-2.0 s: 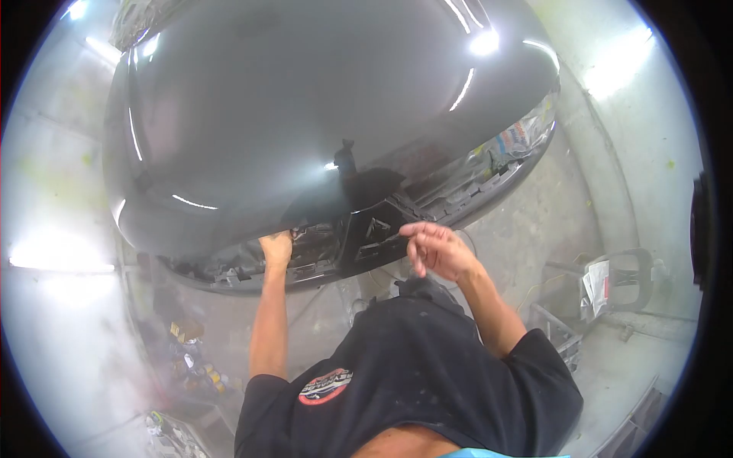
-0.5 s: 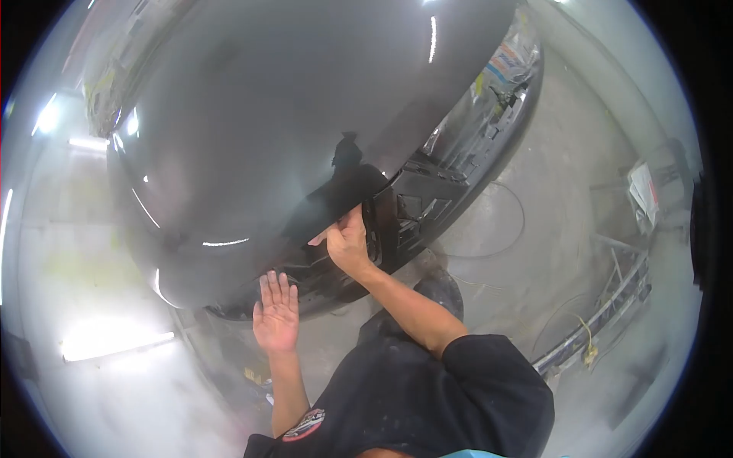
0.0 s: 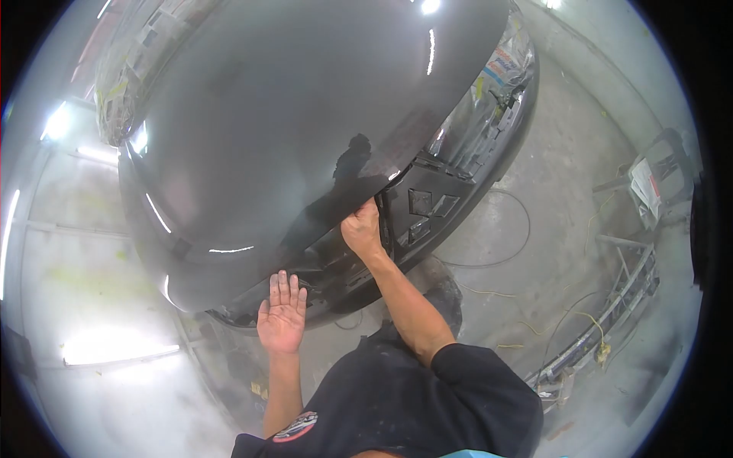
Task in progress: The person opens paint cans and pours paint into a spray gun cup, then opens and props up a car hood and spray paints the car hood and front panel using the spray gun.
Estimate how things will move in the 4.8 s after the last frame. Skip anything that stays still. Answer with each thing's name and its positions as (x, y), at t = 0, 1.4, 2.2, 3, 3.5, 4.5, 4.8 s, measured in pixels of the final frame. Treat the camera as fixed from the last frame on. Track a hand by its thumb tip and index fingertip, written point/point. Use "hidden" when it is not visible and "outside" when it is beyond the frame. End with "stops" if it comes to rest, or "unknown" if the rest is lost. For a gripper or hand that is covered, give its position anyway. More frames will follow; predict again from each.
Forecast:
dark gray car hood: (300, 132) (282, 148) (292, 124) (301, 126) (310, 120) (327, 111) (329, 110)
left hand: (264, 299)/(273, 274) (265, 293)/(271, 272) (270, 235)/(294, 220) (268, 232)/(290, 218) (269, 231)/(291, 215) (270, 235)/(293, 221) (267, 237)/(290, 223)
right hand: (338, 201)/(340, 194) (336, 201)/(336, 196) (337, 202)/(339, 192) (329, 205)/(332, 195) (329, 201)/(335, 192) (331, 199)/(344, 185) (333, 198)/(348, 181)

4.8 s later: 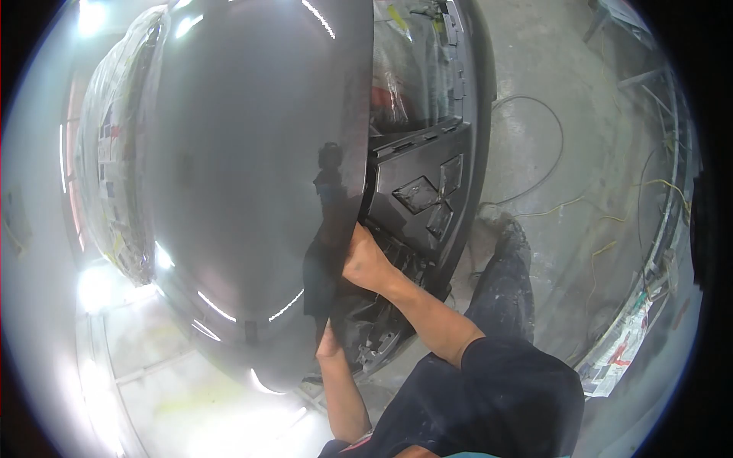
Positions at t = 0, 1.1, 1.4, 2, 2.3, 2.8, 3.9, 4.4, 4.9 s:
dark gray car hood: (259, 166) (255, 173) (255, 174) (247, 168) (240, 178) (179, 237) (59, 346) (119, 366) (115, 342)
black hood prop rod: hidden hidden hidden hidden hidden hidden (200, 382) (233, 309) (216, 280)
left hand: (293, 315)/(305, 292) (291, 316)/(302, 295) (290, 318)/(301, 297) (287, 319)/(296, 300) (281, 330)/(290, 310) (250, 353)/(229, 347) (58, 376)/(57, 345) (275, 293)/(260, 286) (271, 280)/(260, 281)
right hand: (318, 256)/(320, 229) (316, 260)/(321, 246) (318, 255)/(330, 211) (319, 248)/(334, 203) (309, 259)/(318, 224) (237, 325)/(227, 319) unknown

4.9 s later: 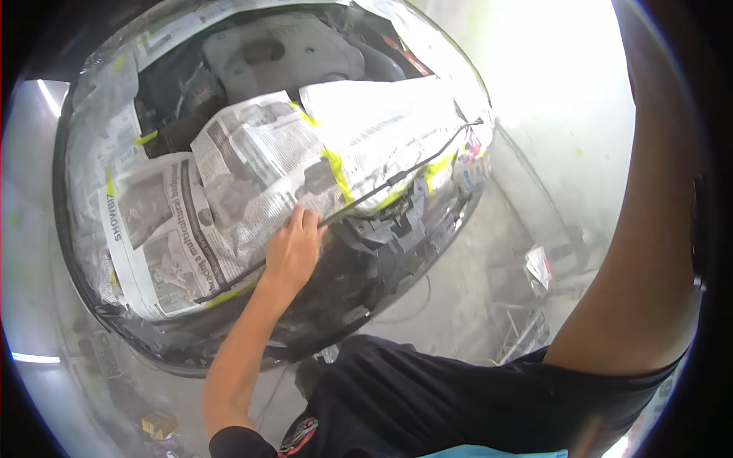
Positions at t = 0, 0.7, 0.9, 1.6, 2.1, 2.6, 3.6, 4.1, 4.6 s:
black hood prop rod: (366, 197) outside outside hidden hidden hidden (35, 157) (141, 283) (141, 283)
left hand: (324, 231)/(316, 223) (215, 189)/(202, 192) (196, 191)/(184, 194) (100, 221)/(100, 220) (82, 231)/(87, 232) (86, 233)/(89, 228) (73, 250)/(70, 227) (78, 308)/(66, 286) (316, 443)/(309, 438)

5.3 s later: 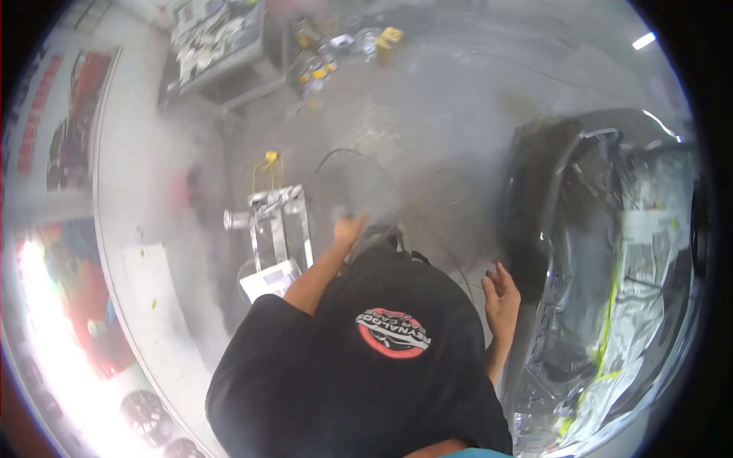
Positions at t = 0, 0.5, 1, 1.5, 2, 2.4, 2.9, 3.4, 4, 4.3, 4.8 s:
metal spray gun with cup: (252, 213) (257, 211) (253, 206) (320, 134) (340, 82) (506, 116) (578, 218) (548, 371) (515, 446) (523, 444) (556, 436)
black air hose: (338, 152) (338, 152) (338, 152) (428, 140) (456, 122) (350, 185) (385, 170) (441, 386) (464, 271) (402, 343) (400, 340)
left hand: (363, 213)/(350, 219) (259, 199)/(267, 207) (251, 199)/(257, 200) (338, 125)/(343, 133) (454, 232)/(436, 161) (453, 122)/(456, 101) (528, 229)/(521, 227) (489, 335)/(501, 324) (495, 417)/(492, 419) (498, 416)/(495, 419) (467, 348)/(445, 343)
right hand: (485, 281)/(498, 265) (463, 261)/(476, 245) (454, 255)/(466, 244) (386, 164)/(395, 138) (418, 135)/(445, 128) (526, 212)/(491, 192) (564, 284)/(543, 239) (551, 351)/(548, 358) outside/(529, 431) (547, 453)/(539, 430) (574, 427)/(562, 416)

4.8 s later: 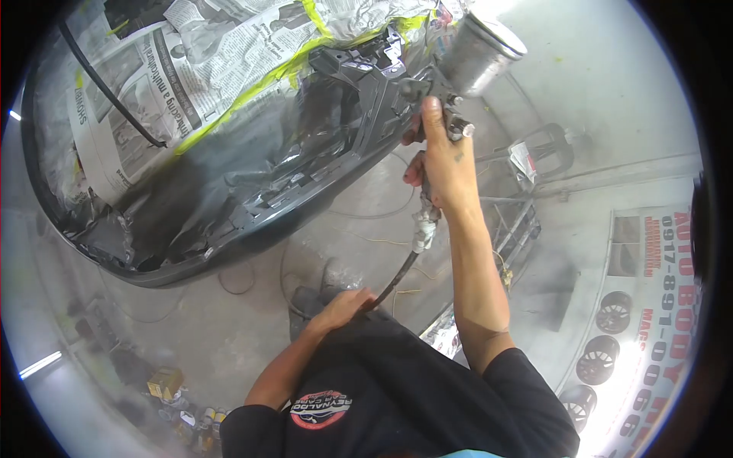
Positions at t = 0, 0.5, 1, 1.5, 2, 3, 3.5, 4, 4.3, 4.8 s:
metal spray gun with cup: (449, 94) (466, 64) (420, 34) (484, 28) (479, 49) (487, 70) (495, 44) (497, 74) (501, 82) (502, 56)
black air hose: (395, 281) (398, 265) (425, 270) (452, 227) (457, 227) (472, 240) (449, 227) (451, 249) (470, 254) (477, 257)
left hand: (369, 289)/(375, 302) (340, 311)/(339, 317) (333, 319)/(330, 318) (362, 295)/(356, 301) (371, 290)/(366, 300) (372, 294)/(364, 305) (394, 275)/(387, 288) (392, 278)/(385, 289) (394, 276)/(386, 287) (386, 283)/(377, 293)
right hand: (429, 98)/(413, 123) (441, 55)/(430, 80) (417, 27)/(398, 56) (483, 26)/(467, 38) (492, 52)/(472, 69) (506, 79)/(474, 88) (496, 51)/(480, 60) (509, 82)/(485, 90) (501, 87)/(488, 101) (502, 66)/(487, 76)

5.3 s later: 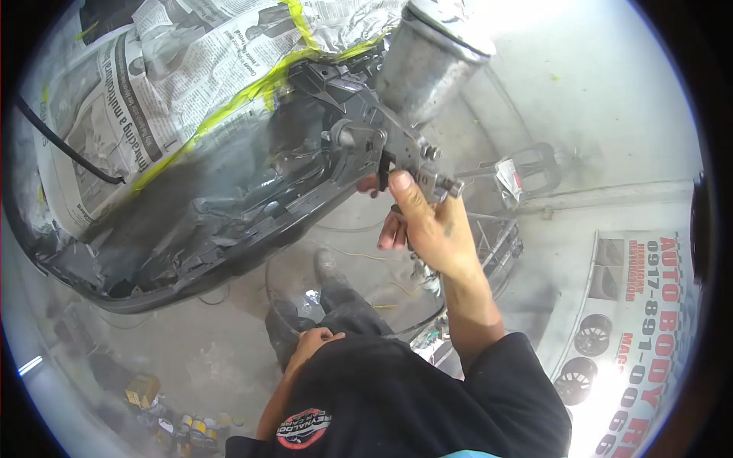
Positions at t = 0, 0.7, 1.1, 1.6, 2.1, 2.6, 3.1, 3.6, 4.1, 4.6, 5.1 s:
metal spray gun with cup: (401, 128) (396, 105) (461, 78) (491, 57) (528, 107) (537, 235) (424, 280) (358, 290) outside hidden hidden
black air hose: (418, 324) (416, 332) (439, 322) (455, 269) (442, 274) (385, 319) (371, 370) (334, 354) (236, 409) (165, 413) (106, 404)
left hand: (343, 336)/(332, 341) (330, 344)/(321, 347) (335, 340)/(325, 344) (351, 320)/(343, 329) (350, 326)/(346, 340) (284, 383)/(287, 396) (254, 419)/(257, 426) (223, 411)/(226, 416) (157, 432)/(147, 421) (125, 450)/(132, 452) (79, 423)/(85, 424)
right hand: (397, 168)/(382, 164) (405, 125)/(379, 139) (473, 88)/(435, 106) (484, 60)/(467, 71) (551, 132)/(502, 130) (514, 271)/(488, 240) (387, 312)/(381, 302) (324, 333)/(312, 297) outside/(141, 451) unknown

